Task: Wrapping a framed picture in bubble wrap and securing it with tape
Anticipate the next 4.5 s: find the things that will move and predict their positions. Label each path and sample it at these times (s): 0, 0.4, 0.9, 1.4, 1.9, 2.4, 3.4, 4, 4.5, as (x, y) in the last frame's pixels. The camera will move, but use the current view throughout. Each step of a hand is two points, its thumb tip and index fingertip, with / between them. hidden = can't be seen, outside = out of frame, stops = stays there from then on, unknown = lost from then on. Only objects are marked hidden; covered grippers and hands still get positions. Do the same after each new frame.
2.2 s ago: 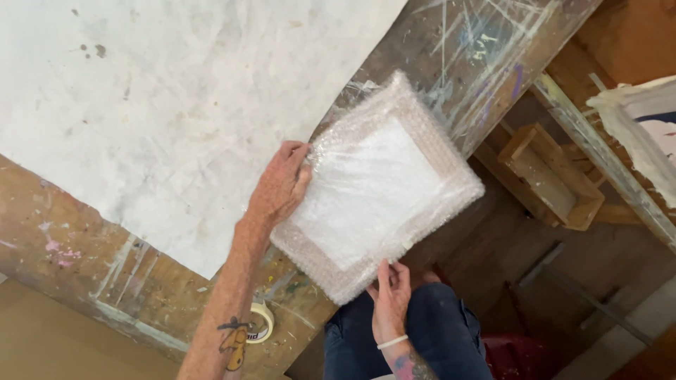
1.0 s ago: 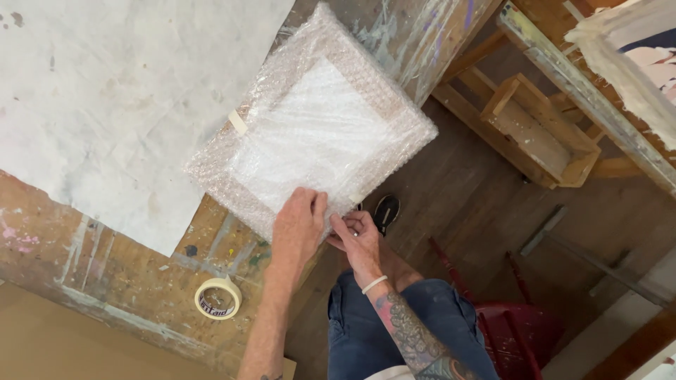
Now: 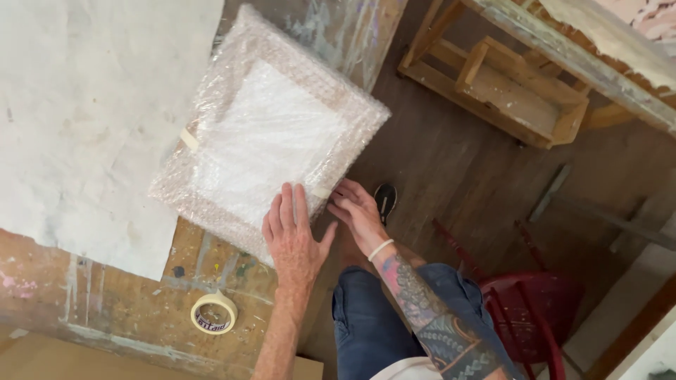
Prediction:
bubble-wrapped framed picture: (270, 142) (273, 145) (272, 144) (260, 149) (158, 92) (131, 81) (147, 91) (196, 100) (240, 145)
left hand: (327, 221)/(301, 187) (308, 229)/(301, 186) (306, 232)/(302, 186) (298, 251)/(273, 185) (152, 203)/(98, 109) (110, 187)/(64, 94) (133, 192)/(87, 105) (185, 220)/(129, 129) (288, 214)/(269, 175)
right hand: (334, 199)/(337, 180) (330, 196)/(338, 171) (332, 151)/(356, 145) (332, 155)/(340, 137) (236, 156)/(234, 125) (125, 171)/(136, 128) (172, 150)/(168, 151) (226, 162)/(228, 161) (289, 182)/(280, 174)

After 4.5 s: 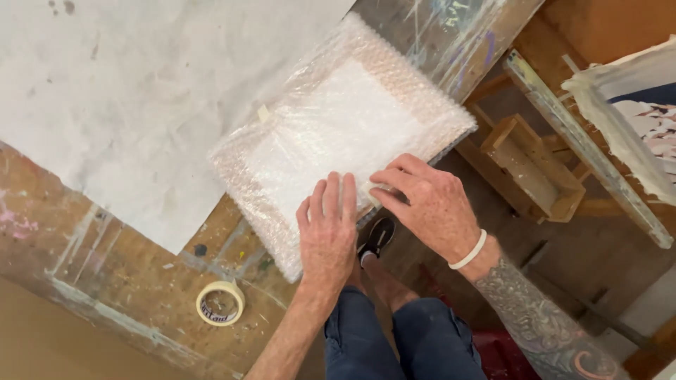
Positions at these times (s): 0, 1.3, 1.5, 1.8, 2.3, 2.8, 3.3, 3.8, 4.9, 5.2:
roll of masking tape: (220, 303) (220, 303) (220, 303) (220, 303) (220, 303) (220, 303) (220, 303) (244, 305) (323, 329) (326, 342)
left hand: (343, 218)/(348, 177) (350, 204)/(362, 181) (348, 203)/(361, 181) (346, 208)/(355, 184) (359, 216)/(328, 198) (316, 247)/(306, 241) (255, 303)/(231, 296) (265, 318)/(253, 305) (333, 337)/(330, 296) (337, 343)/(340, 301)
right hand: (377, 188)/(372, 178) (383, 188)/(389, 184) (381, 187)/(390, 188) (382, 204)/(393, 205) (382, 209)/(380, 204) (369, 213)/(349, 202) (385, 211)/(379, 209) (336, 275)/(329, 261) (338, 296)/(336, 291) (366, 286)/(362, 279)

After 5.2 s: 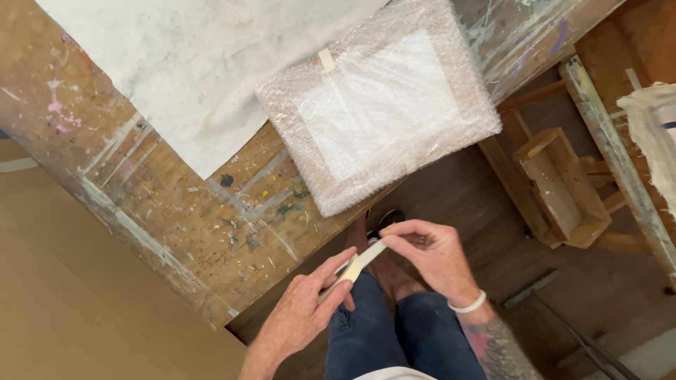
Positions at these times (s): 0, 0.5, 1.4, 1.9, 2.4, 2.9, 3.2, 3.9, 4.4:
roll of masking tape: (338, 280) (324, 284) (301, 290) (228, 226) (235, 225) stops
strip of masking tape: (370, 254) (386, 262) (361, 271) (399, 278) (415, 284) (407, 246) (404, 226) (402, 232) (397, 238)
left hand: (348, 283)/(357, 249) (344, 279)/(340, 284) (310, 268)/(313, 285) (258, 225)/(232, 197) (373, 164)/(364, 154) (360, 154)/(350, 156) (361, 159)/(370, 152) (371, 180)/(368, 175) (364, 176)/(355, 169)
right hand: (385, 240)/(383, 233) (428, 247)/(424, 242) (330, 279)/(336, 284) (395, 281)/(392, 267) (406, 266)/(416, 238) (411, 235)/(414, 219) (409, 225)/(414, 213) (408, 231)/(410, 220) (405, 216)/(400, 208)

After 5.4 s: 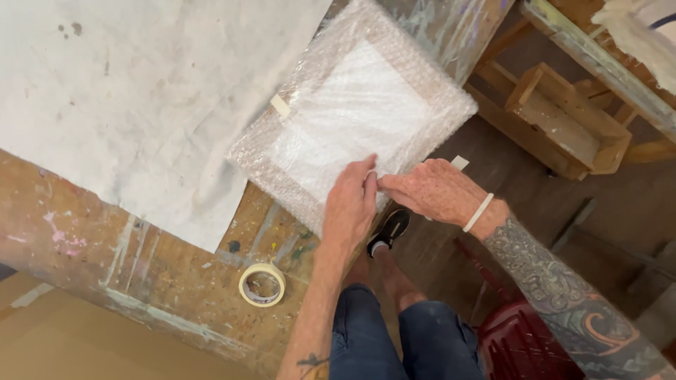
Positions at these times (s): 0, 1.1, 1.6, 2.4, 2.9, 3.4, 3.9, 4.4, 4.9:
strip of masking tape: (457, 164) (441, 164) (451, 159) (442, 161) (391, 202) (369, 195) (366, 196) (364, 194) (364, 191)
left hand: (371, 174)/(375, 156) (366, 194)/(370, 195) (370, 192)/(365, 188) (369, 192)/(364, 189) (364, 194)/(361, 194) (359, 193)/(362, 198) (357, 194)/(361, 194) (361, 183)/(365, 198) (358, 182)/(358, 187)
right hand: (390, 190)/(383, 184) (374, 186)/(373, 183) (381, 180)/(373, 174) (375, 172)/(375, 171) (393, 209)/(401, 189) (371, 190)/(387, 195) (368, 191)/(385, 197) (363, 188)/(383, 193) (361, 192)/(378, 191)

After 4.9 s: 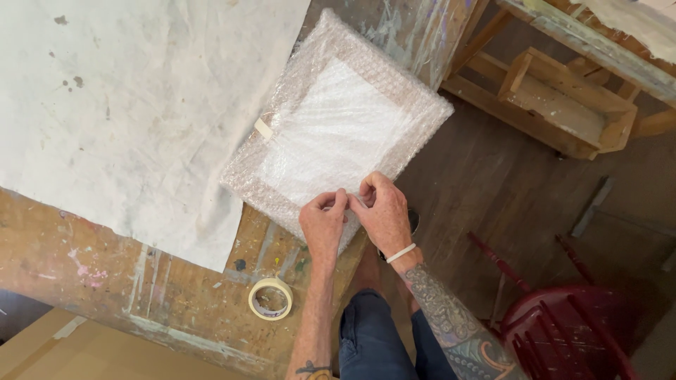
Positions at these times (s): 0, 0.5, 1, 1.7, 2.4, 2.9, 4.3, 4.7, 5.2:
bubble-wrapped framed picture: (334, 137) (334, 137) (334, 137) (334, 137) (367, 161) (358, 158) (364, 165) stops
strip of masking tape: (350, 198) (366, 209) (365, 210) (366, 211) (411, 218) (396, 215) (392, 217) (386, 213) (391, 217)
left hand: (343, 191)/(345, 195) (343, 192)/(341, 198) (345, 193)/(334, 198) (339, 247)/(346, 199) (395, 261)/(399, 216) (389, 266)/(393, 216) (376, 234)/(348, 206) (341, 213)/(310, 187) (325, 203)/(283, 177)
right hand: (346, 201)/(363, 197) (384, 219)/(391, 213) (377, 216)/(376, 211) (382, 217)/(380, 218) (430, 220)/(424, 220) (411, 208)/(405, 209) (405, 217)/(410, 196) (392, 215)/(411, 197) (393, 216)/(415, 199)

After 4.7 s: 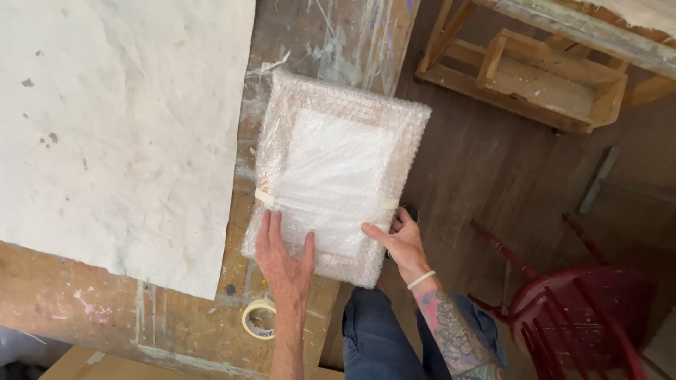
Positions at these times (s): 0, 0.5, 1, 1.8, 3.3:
bubble-wrapped framed picture: (336, 179) (334, 181) (333, 186) (337, 182) outside
strip of masking tape: (359, 225) (365, 229) (366, 232) (381, 233) hidden
left hand: (310, 233)/(275, 212) (292, 225)/(247, 205) (279, 188)/(255, 182) (259, 177)/(246, 169) outside
right hand: (363, 228)/(385, 205) (363, 229)/(389, 206) (382, 183)/(393, 192) (407, 162)/(408, 171) outside

